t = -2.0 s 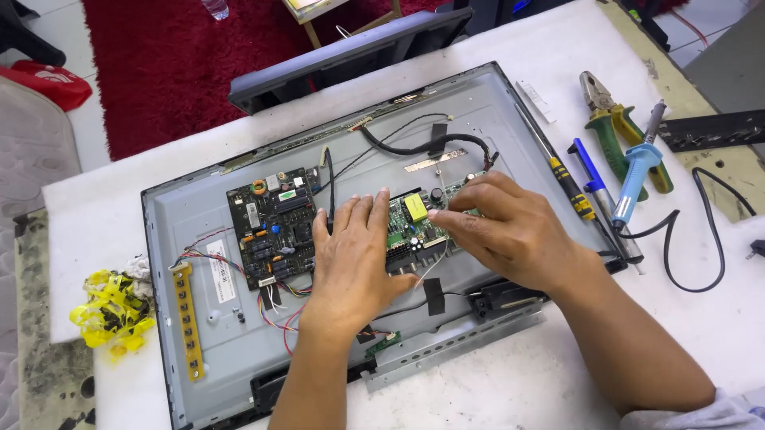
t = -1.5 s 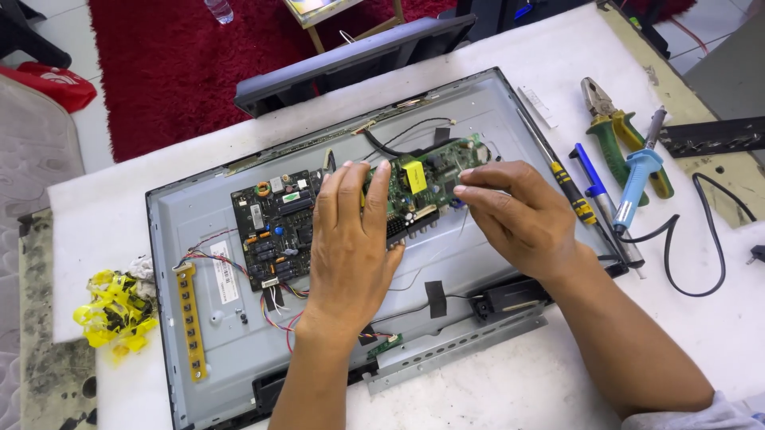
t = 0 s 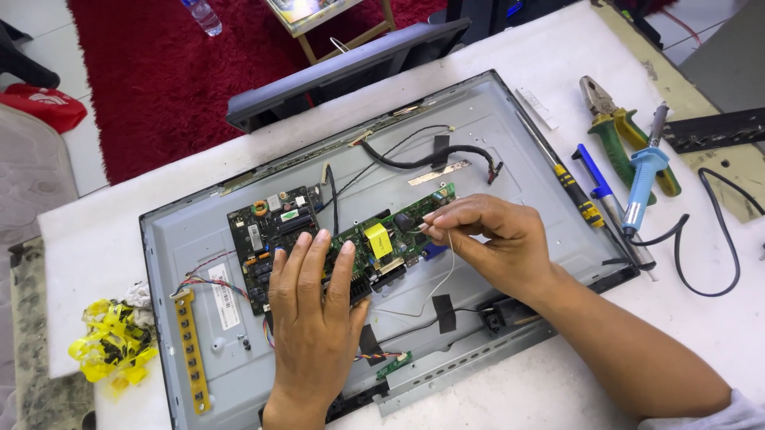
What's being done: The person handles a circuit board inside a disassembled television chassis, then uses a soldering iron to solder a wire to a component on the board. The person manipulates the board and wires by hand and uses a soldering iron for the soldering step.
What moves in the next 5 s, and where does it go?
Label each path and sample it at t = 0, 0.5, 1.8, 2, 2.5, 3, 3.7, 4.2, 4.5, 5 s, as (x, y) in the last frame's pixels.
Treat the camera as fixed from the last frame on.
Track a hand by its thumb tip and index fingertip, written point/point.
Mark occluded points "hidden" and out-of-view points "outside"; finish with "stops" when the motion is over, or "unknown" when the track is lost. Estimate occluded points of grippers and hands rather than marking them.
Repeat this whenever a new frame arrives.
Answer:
thin white wire: (441, 283) (446, 284) (443, 281) (443, 281) (444, 281) (443, 281) (443, 282) (443, 287) (449, 296) (451, 304)
right hand: (437, 238)/(437, 227) (434, 239)/(441, 229) (437, 233)/(445, 227) (437, 233)/(446, 227) (436, 233)/(445, 229) (437, 234)/(446, 230) (436, 232)/(446, 227) (430, 241)/(443, 234) (423, 248)/(433, 242) (421, 258)/(425, 251)

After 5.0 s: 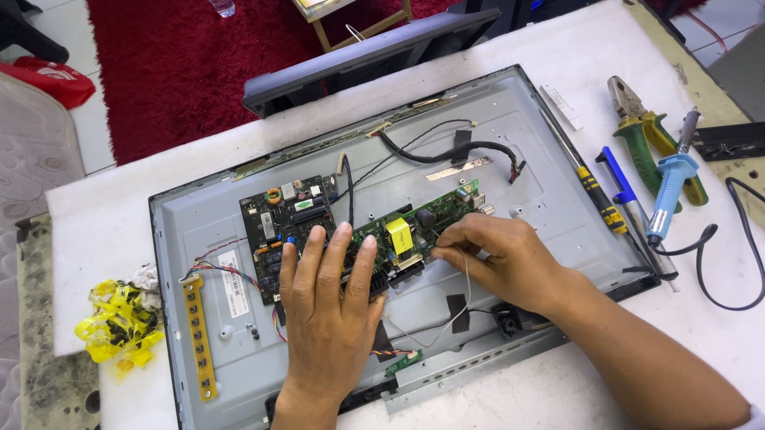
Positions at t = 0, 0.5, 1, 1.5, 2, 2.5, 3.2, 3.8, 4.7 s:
thin white wire: (466, 305) (463, 291) (458, 282) (458, 286) (458, 286) (458, 287) (459, 291) stops
right hand: (437, 256)/(442, 249) (461, 229)/(452, 221) (455, 234)/(458, 224) (451, 239)/(453, 231) (450, 237)/(452, 229) (450, 239)/(452, 230) (449, 237)/(456, 231) stops

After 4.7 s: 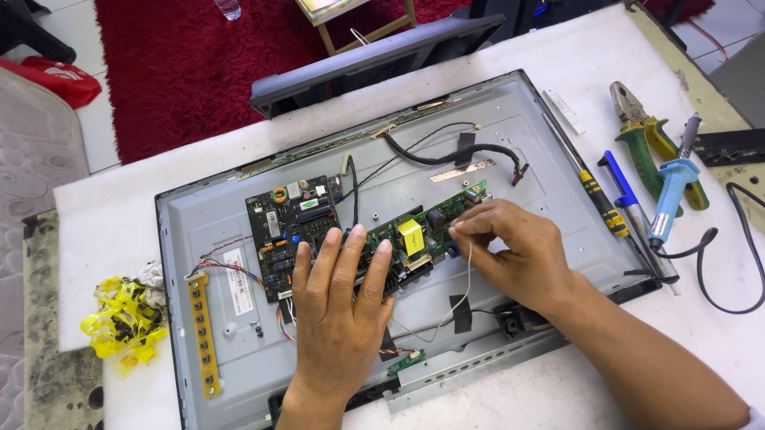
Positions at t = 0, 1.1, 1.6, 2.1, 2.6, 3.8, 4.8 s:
left hand: (390, 275)/(387, 247) (405, 287)/(384, 246) (405, 288)/(384, 247) (405, 286)/(386, 247) (406, 288)/(386, 248) stops
right hand: (454, 239)/(462, 233) (468, 220)/(476, 217) (458, 224)/(466, 224) (445, 246)/(455, 242) (469, 215)/(475, 216) (464, 220)/(473, 218) (451, 238)/(463, 236)

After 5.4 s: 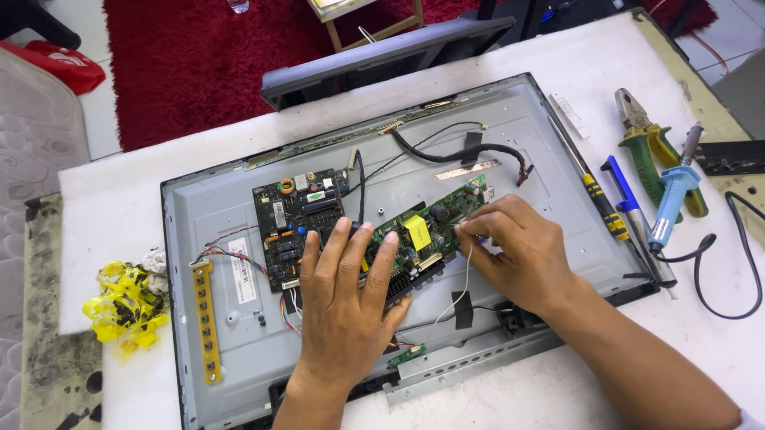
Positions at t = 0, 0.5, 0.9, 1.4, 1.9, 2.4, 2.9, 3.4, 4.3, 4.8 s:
green circuit board with yellow transformer: (415, 240) (415, 241) (410, 238) (406, 239) (405, 240) (406, 239) (403, 237) (405, 238) (407, 236) (381, 230)
thin white wire: (464, 290) (461, 274) (462, 273) (459, 283) (458, 288) (462, 275) (456, 267) (459, 275) (473, 278) (442, 295)
left hand: (415, 288)/(393, 239) (416, 288)/(392, 239) (412, 291)/(383, 235) (412, 292)/(381, 235) (411, 291)/(380, 236) (410, 291)/(380, 235) (404, 286)/(377, 234) (404, 287)/(381, 236) (401, 285)/(377, 232) (385, 276)/(343, 222)
right hand: (456, 229)/(466, 230) (472, 213)/(477, 216) (477, 211)/(485, 218) (463, 223)/(469, 223) (457, 234)/(464, 238) (473, 228)/(475, 224) (484, 214)/(484, 212) (469, 212)/(476, 216) (480, 217)/(485, 216) (416, 241)/(415, 234)

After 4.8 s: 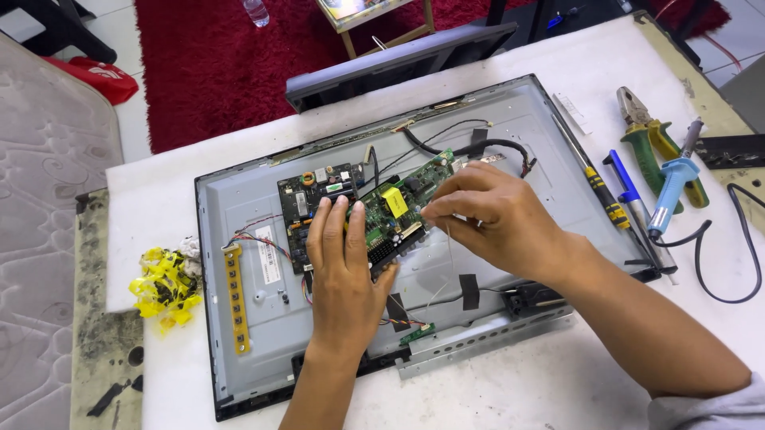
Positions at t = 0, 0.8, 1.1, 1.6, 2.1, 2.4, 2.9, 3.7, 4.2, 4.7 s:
green circuit board with yellow transformer: (394, 215) (406, 215) (409, 214) (420, 215) (425, 214) (421, 212) (417, 207) (406, 212) (384, 223) (386, 197)
thin white wire: (449, 269) (447, 268) (446, 267) (454, 265) (455, 268) (450, 269) (431, 281) (432, 289) (453, 275) (454, 264)
left hand: (398, 259)/(360, 206) (406, 262)/(381, 203) (412, 260)/(385, 212) (400, 245)/(407, 226) (402, 244)/(414, 231) (413, 253)/(396, 230) (418, 258)/(393, 229) (420, 260)/(377, 215) (389, 256)/(314, 207) (317, 239)/(330, 221)
right hand: (426, 221)/(425, 214) (429, 207)/(424, 207) (423, 213)/(426, 205) (431, 208)/(429, 188) (438, 215)/(435, 195) (433, 218)/(432, 200) (425, 231)/(417, 216) (437, 234)/(444, 234) (461, 226)/(455, 221) (448, 201)/(444, 197)

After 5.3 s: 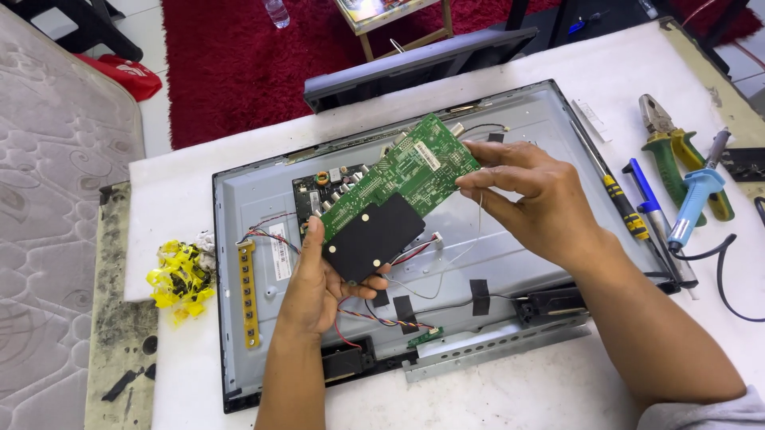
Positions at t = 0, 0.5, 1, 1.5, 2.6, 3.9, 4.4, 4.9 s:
green circuit board with yellow transformer: (394, 197) (392, 196) (395, 201) (382, 197) (422, 226) (413, 223) (359, 182) (443, 220)
thin white wire: (454, 259) (455, 252) (453, 251) (451, 248) (460, 268) (451, 246) (453, 221) (481, 257)
left hand: (314, 222)/(379, 238) (375, 244)/(368, 238) (374, 242)/(361, 242) (358, 232)/(355, 238) (406, 253)/(391, 257) (393, 245)/(384, 249) (333, 229)/(330, 221) (365, 259)/(400, 226)
right hand: (468, 195)/(460, 181) (474, 183)/(465, 176) (480, 195)/(471, 185) (471, 195)/(466, 187) (442, 197)/(435, 193) (465, 191)/(457, 179) (491, 162)/(490, 152) (497, 205)/(496, 188)

